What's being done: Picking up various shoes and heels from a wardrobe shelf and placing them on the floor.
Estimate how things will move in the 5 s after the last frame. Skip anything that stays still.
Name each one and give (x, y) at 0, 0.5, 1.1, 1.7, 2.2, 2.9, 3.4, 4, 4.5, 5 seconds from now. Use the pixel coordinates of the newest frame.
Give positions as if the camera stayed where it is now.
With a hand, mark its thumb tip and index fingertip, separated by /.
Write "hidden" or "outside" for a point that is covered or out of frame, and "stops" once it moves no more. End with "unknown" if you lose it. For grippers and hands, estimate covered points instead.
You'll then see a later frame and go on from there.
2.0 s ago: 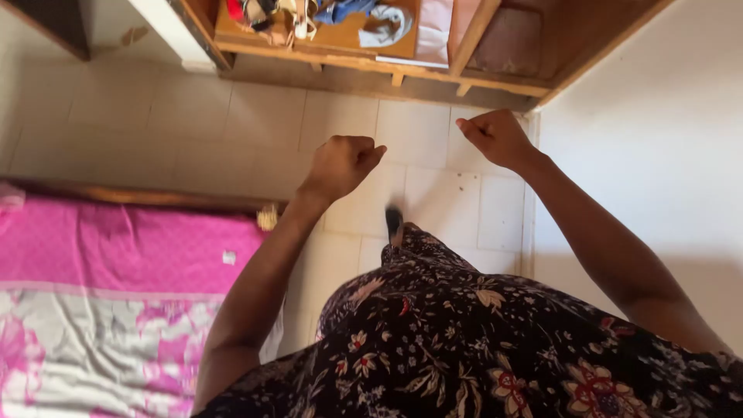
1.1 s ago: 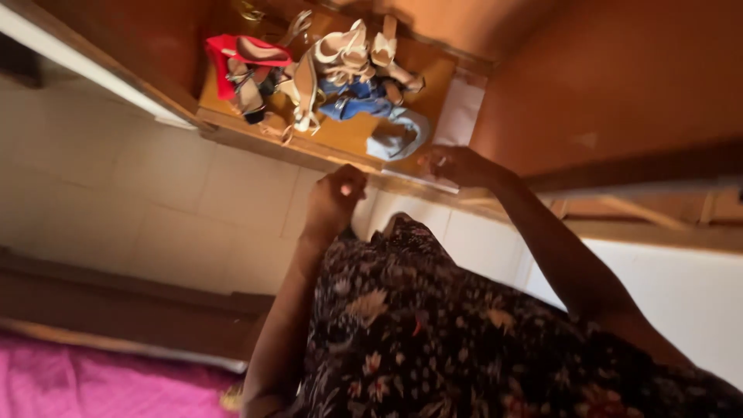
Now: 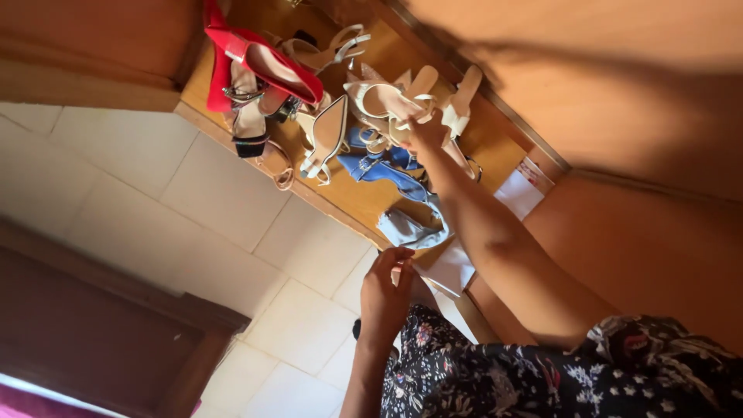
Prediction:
cream pointed heel with pearl buckle: (383, 101) (416, 114) outside outside outside outside outside outside outside outside
left hand: (409, 261)/(410, 254) (358, 283)/(359, 274) outside outside outside outside outside outside outside outside
right hand: (409, 114)/(432, 100) (441, 173)/(455, 154) (318, 411)/(298, 397) outside outside outside outside outside outside outside

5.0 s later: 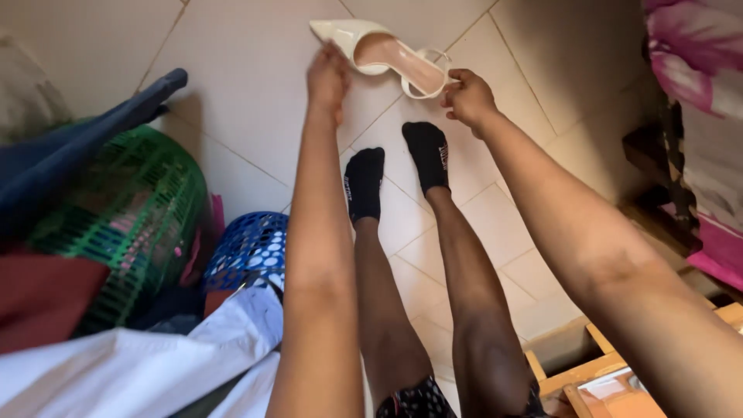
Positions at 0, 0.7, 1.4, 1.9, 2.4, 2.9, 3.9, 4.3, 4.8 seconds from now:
cream pointed heel with pearl buckle: (383, 56) (404, 81) stops
left hand: (339, 61)/(335, 43) outside outside outside outside outside outside outside outside
right hand: (448, 100)/(449, 74) outside outside outside outside outside outside outside outside

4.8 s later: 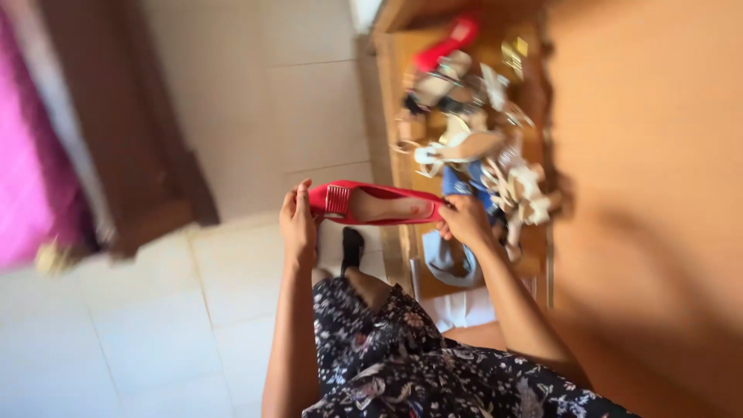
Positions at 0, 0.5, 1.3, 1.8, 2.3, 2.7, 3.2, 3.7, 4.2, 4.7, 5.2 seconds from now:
red pointed pump: (374, 203) (139, 340) outside outside outside stops
white pointed ankle-strap heel: (464, 147) (464, 147) (464, 147) (464, 147) (464, 147) (464, 147) (464, 147) (464, 147) (464, 147) (464, 147) (478, 142)
left hand: (299, 187)/(309, 182) (67, 394)/(73, 376) outside outside outside outside outside (70, 306)/(93, 306) (476, 300)/(482, 261) (404, 226)/(400, 212) (482, 142)/(480, 129)
right hand: (441, 208)/(436, 210) (199, 287)/(201, 286) outside outside outside outside outside (159, 277)/(162, 282) (476, 257)/(428, 239) (532, 207)/(520, 192) (494, 145)/(497, 143)

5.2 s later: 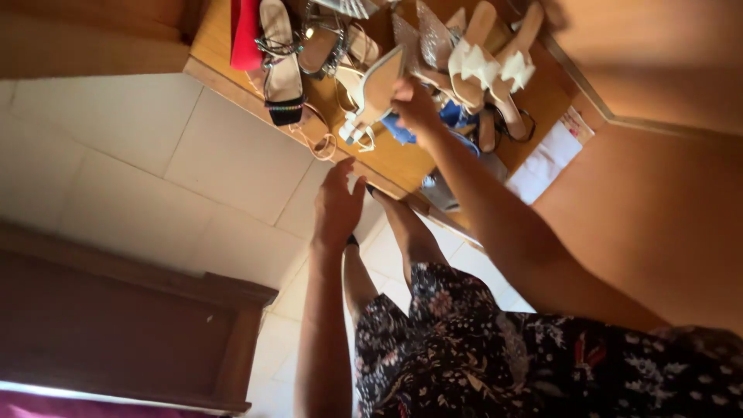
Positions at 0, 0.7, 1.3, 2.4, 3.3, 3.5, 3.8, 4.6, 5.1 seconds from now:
white pointed ankle-strap heel: (377, 93) (377, 150) outside outside outside outside outside outside outside
left hand: (363, 178)/(351, 157) (380, 187)/(326, 153) outside outside outside outside outside outside outside
right hand: (390, 103)/(394, 88) (370, 155)/(378, 145) (303, 417)/(283, 379) outside outside outside outside outside outside

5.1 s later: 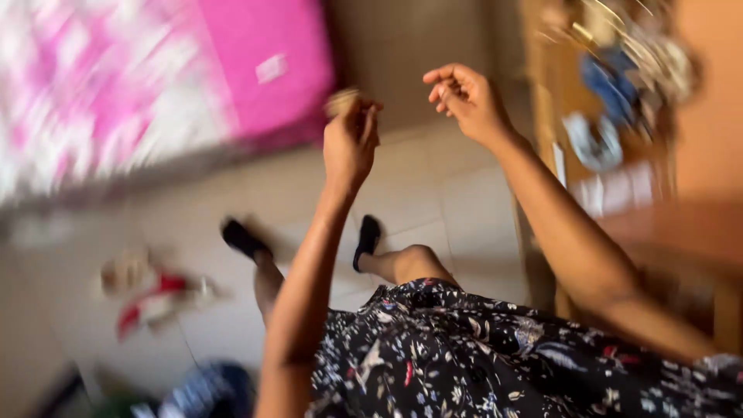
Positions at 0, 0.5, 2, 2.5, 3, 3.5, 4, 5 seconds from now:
silver ruffled ankle-strap shoe: hidden hidden outside outside outside outside outside (474, 360)
left hand: (373, 107)/(377, 107) (493, 100)/(494, 98) outside outside outside outside (618, 26)/(596, 10) (445, 383)/(440, 378)
right hand: (440, 90)/(429, 84) (577, 100)/(572, 85) outside outside outside (716, 19)/(707, 22) (703, 15)/(697, 13) (459, 273)/(454, 272)

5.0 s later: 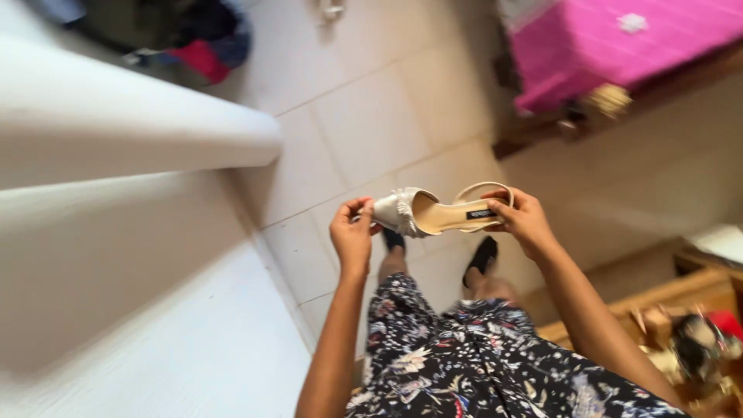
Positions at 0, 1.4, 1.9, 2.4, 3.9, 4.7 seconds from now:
white pointed ankle-strap heel: (331, 9) (331, 9) (331, 9) (317, 12) outside hidden
silver ruffled ankle-strap shoe: (432, 212) outside outside outside outside outside
left hand: (368, 203)/(368, 199) (352, 21)/(344, 26) outside/(327, 2) outside (551, 24)/(563, 22) outside
right hand: (490, 201)/(484, 199) outside outside outside (626, 97)/(627, 86) (678, 333)/(692, 326)

